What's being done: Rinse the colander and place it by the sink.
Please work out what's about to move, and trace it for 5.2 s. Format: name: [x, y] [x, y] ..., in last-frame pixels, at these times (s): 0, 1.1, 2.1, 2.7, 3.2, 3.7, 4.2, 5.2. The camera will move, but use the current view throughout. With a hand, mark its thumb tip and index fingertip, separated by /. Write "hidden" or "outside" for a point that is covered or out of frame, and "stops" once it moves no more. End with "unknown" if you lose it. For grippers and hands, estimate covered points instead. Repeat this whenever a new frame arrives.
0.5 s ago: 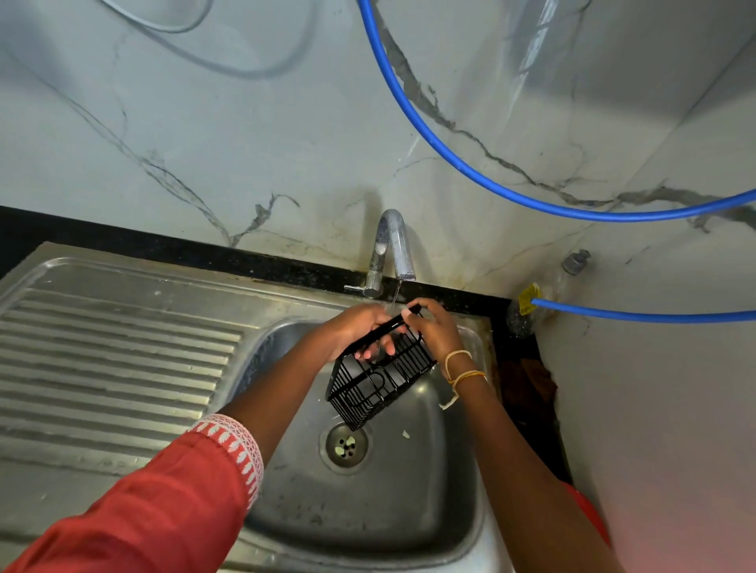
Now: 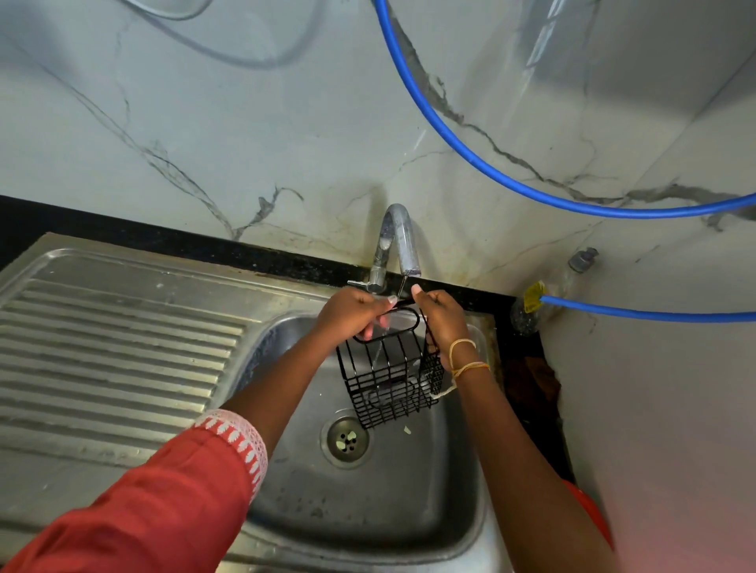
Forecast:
black wire basket colander: [390, 369] [355, 370] [373, 368] [371, 362] [382, 359] [368, 359] [356, 363] [370, 340]
left hand: [390, 299]/[387, 321] [333, 277]/[335, 286] [379, 313]/[359, 320] [368, 313]/[351, 326] [378, 313]/[359, 326] [404, 322]/[361, 283] [405, 329]/[418, 327] [293, 314]/[302, 318]
right hand: [416, 286]/[426, 308] [397, 299]/[390, 295] [411, 283]/[418, 294] [386, 322]/[399, 288] [364, 346]/[383, 304] [436, 318]/[416, 332] [412, 306]/[414, 327] [430, 360]/[425, 350]

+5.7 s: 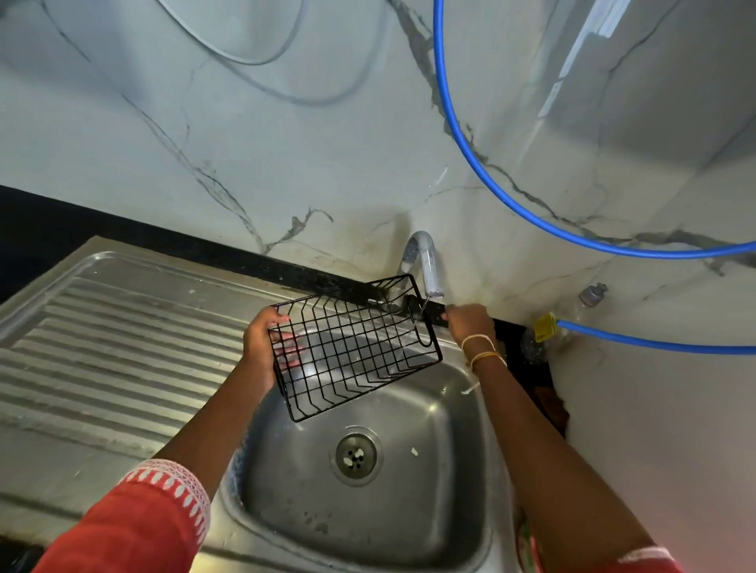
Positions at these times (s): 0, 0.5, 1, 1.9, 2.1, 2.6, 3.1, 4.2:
black wire basket colander: [353, 347] [318, 363] [316, 364] [325, 414] [343, 417] [361, 459] [356, 476] [94, 390]
left hand: [285, 322]/[286, 333] [251, 330]/[266, 334] [245, 336]/[231, 342] [345, 398]/[304, 373] [364, 436]/[331, 390] [330, 443]/[360, 500] [335, 439]/[318, 461] [39, 389]/[67, 382]
right hand: [445, 305]/[448, 318] [384, 290]/[380, 292] [402, 295]/[394, 290] [373, 348]/[359, 359] [384, 380]/[370, 370] unknown

